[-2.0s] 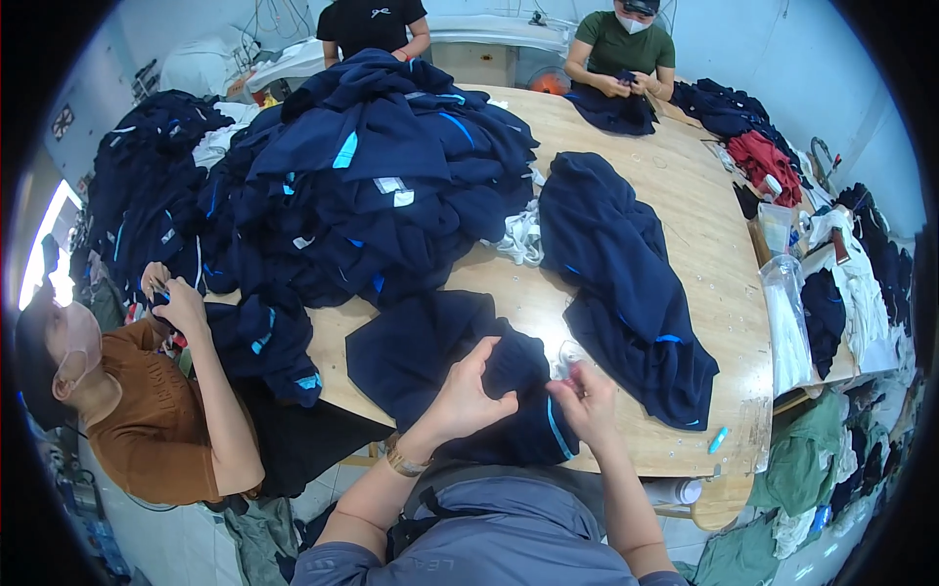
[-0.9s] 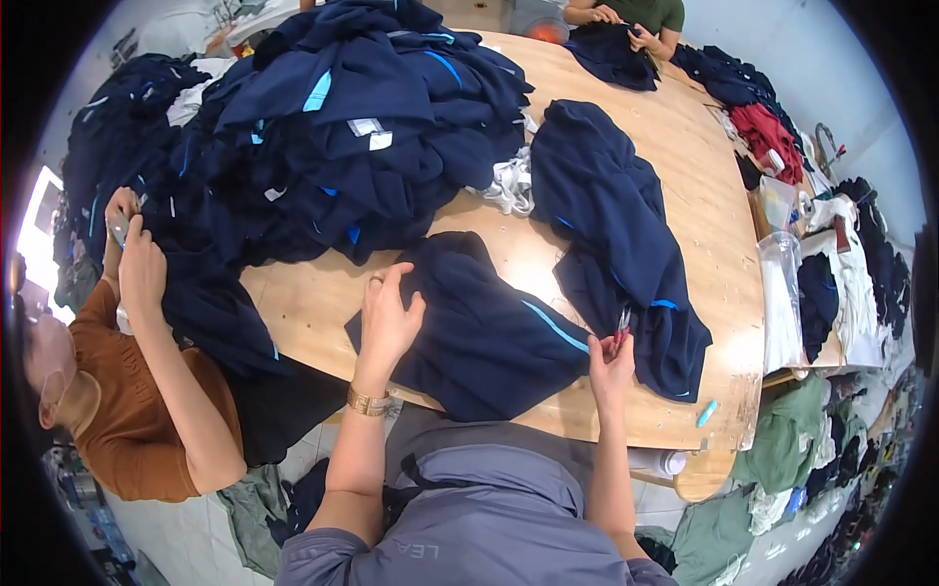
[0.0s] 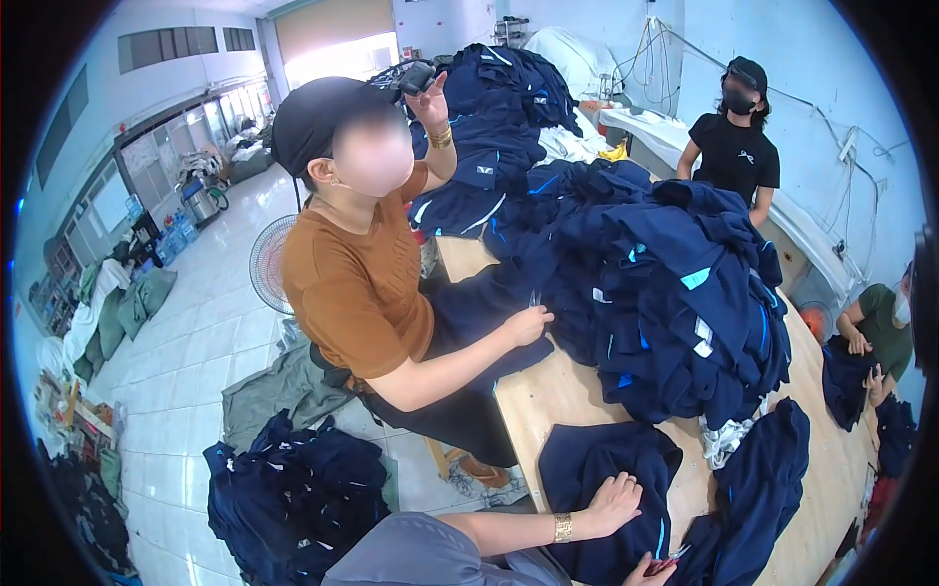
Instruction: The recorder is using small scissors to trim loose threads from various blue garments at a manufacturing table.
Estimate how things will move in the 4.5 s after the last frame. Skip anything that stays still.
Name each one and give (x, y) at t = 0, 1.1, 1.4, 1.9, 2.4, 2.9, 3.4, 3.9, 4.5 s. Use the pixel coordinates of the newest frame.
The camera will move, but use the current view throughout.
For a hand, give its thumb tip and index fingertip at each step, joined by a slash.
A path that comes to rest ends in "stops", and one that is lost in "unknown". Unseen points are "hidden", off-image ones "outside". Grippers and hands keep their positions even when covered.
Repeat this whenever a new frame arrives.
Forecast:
red-handled thread snips: (668, 561) (658, 567) (688, 565) (685, 556) (647, 555) (649, 553) (674, 553) outside outside
left hand: (635, 513)/(631, 493) (665, 499)/(656, 497) (666, 502)/(658, 505) (661, 504)/(653, 507) (660, 501)/(653, 505) (662, 503)/(654, 506) outside (616, 572)/(619, 544) (650, 532)/(661, 521)
right hand: (645, 555)/(679, 552) (653, 560)/(661, 563) (663, 551)/(666, 561) (658, 544)/(669, 549) (637, 553)/(644, 570) (636, 554)/(647, 566) (659, 545)/(659, 559) outside outside

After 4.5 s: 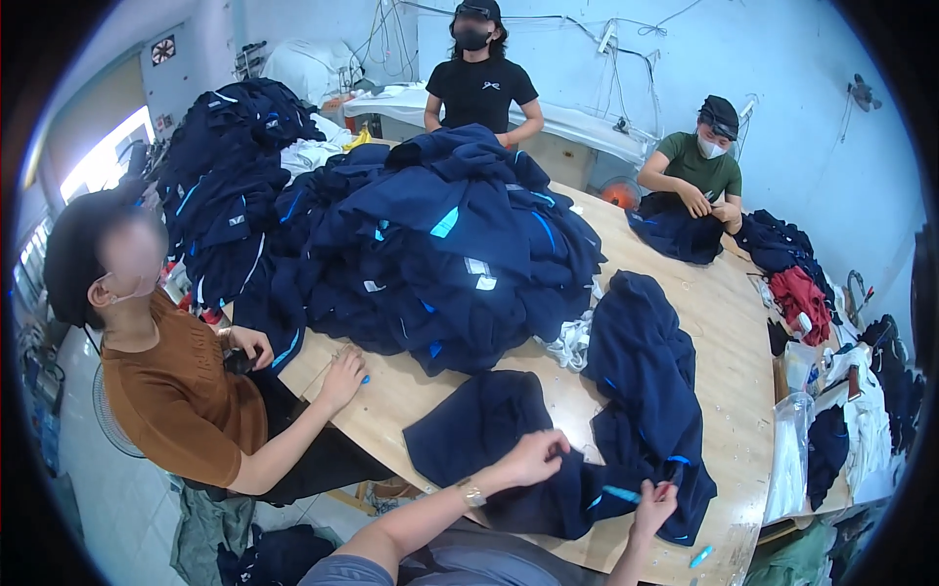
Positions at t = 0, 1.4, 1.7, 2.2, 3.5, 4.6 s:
navy garment with light blue stripes: (503, 447) (519, 448) (521, 442) (524, 433) (526, 433) (506, 436)
red-handled thread snips: (673, 482) (584, 511) (590, 502) (585, 483) (564, 485) (612, 479)
left hand: (557, 459)/(561, 445) (549, 502)/(532, 507) (546, 480)/(534, 487) (538, 449)/(543, 459) (532, 450)/(546, 452) (567, 486)/(572, 459)
right hand: (647, 483)/(656, 488) (569, 506)/(578, 522) (572, 493)/(577, 509) (575, 488)/(577, 501) (549, 487)/(570, 501) (585, 488)/(597, 486)

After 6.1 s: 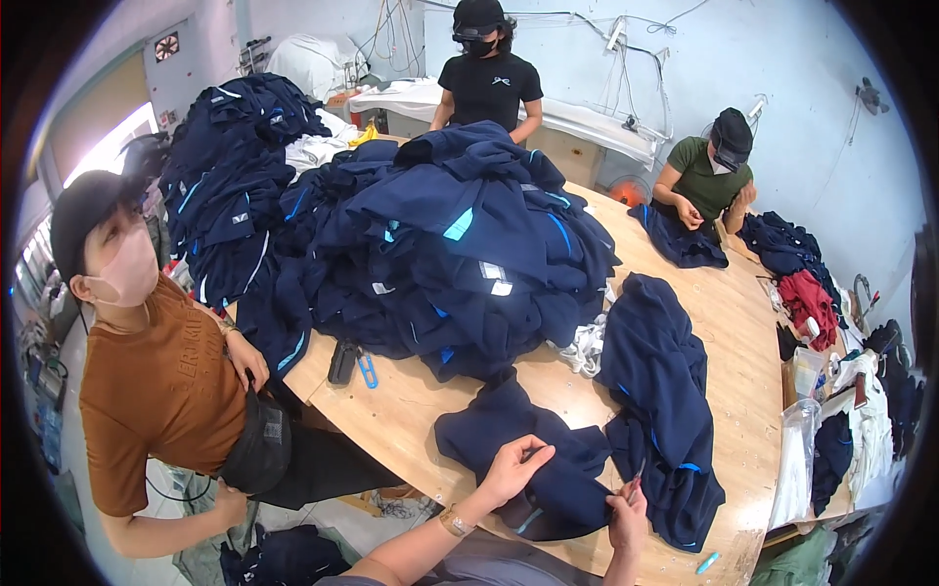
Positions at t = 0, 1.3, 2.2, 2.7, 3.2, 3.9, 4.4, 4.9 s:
red-handled thread snips: (635, 482) (575, 487) (572, 499) (594, 505) (582, 501) stops
left hand: (552, 450)/(552, 455) (548, 450)/(552, 447) (563, 466)/(571, 450) (561, 468)/(569, 447) (563, 469)/(571, 449) (563, 470)/(571, 449) stops
right hand: (609, 500)/(626, 497) (559, 495)/(584, 504) (567, 496)/(576, 479) (573, 510)/(589, 507) (563, 507)/(588, 513) (564, 506)/(590, 516) unknown

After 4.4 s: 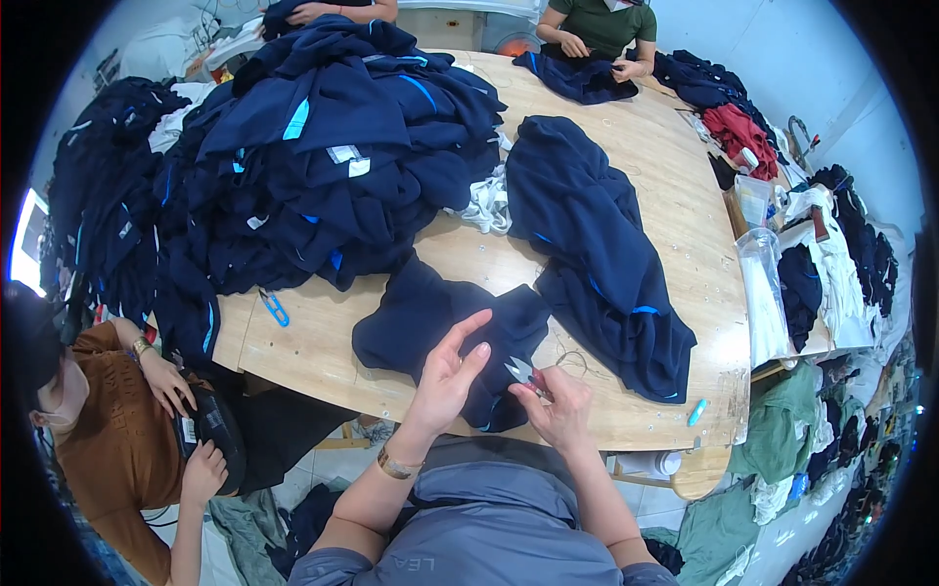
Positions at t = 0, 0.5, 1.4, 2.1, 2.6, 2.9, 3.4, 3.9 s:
navy garment with light blue stripes: (449, 322) (449, 325) (450, 325) (452, 325) (452, 324) (452, 325) (461, 350) (457, 337)
red-handled thread snips: (531, 375) (531, 375) (536, 375) (530, 376) (524, 372) (531, 372) (533, 323) (566, 342)
left hand: (489, 346)/(490, 314) (493, 354)/(488, 313) (498, 359)/(483, 306) (484, 345)/(493, 328) (484, 348)/(498, 335) (486, 348)/(495, 332) (463, 310)/(457, 277) (497, 389)/(498, 370)

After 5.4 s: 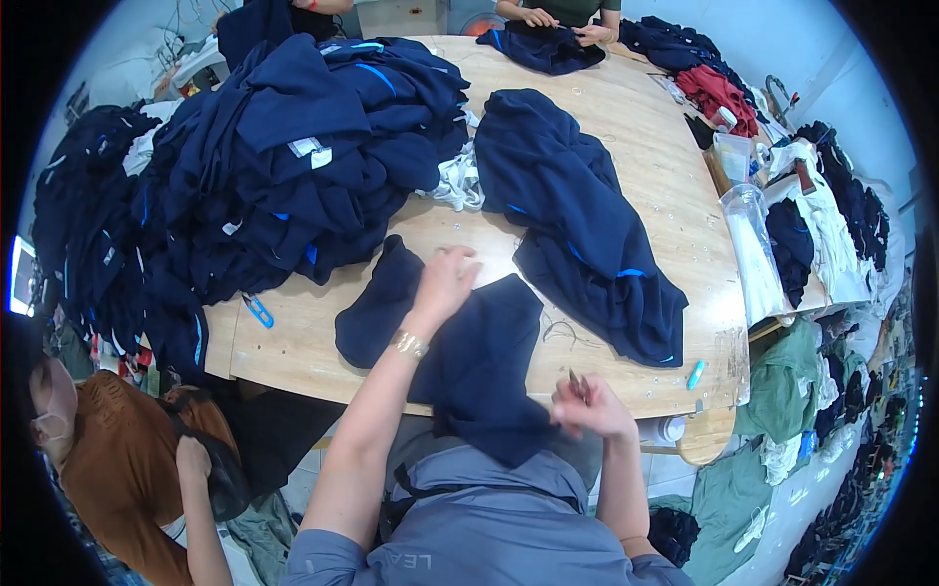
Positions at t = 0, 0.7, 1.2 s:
navy garment with light blue stripes: (467, 346) (481, 244) (469, 288)
red-handled thread snips: (578, 388) (629, 342) (578, 342)
left hand: (479, 272)/(470, 259) (479, 303)/(491, 292) (479, 376)/(470, 368)
right hand: (551, 412)/(586, 410) (604, 331)/(617, 360) (551, 341)/(563, 360)

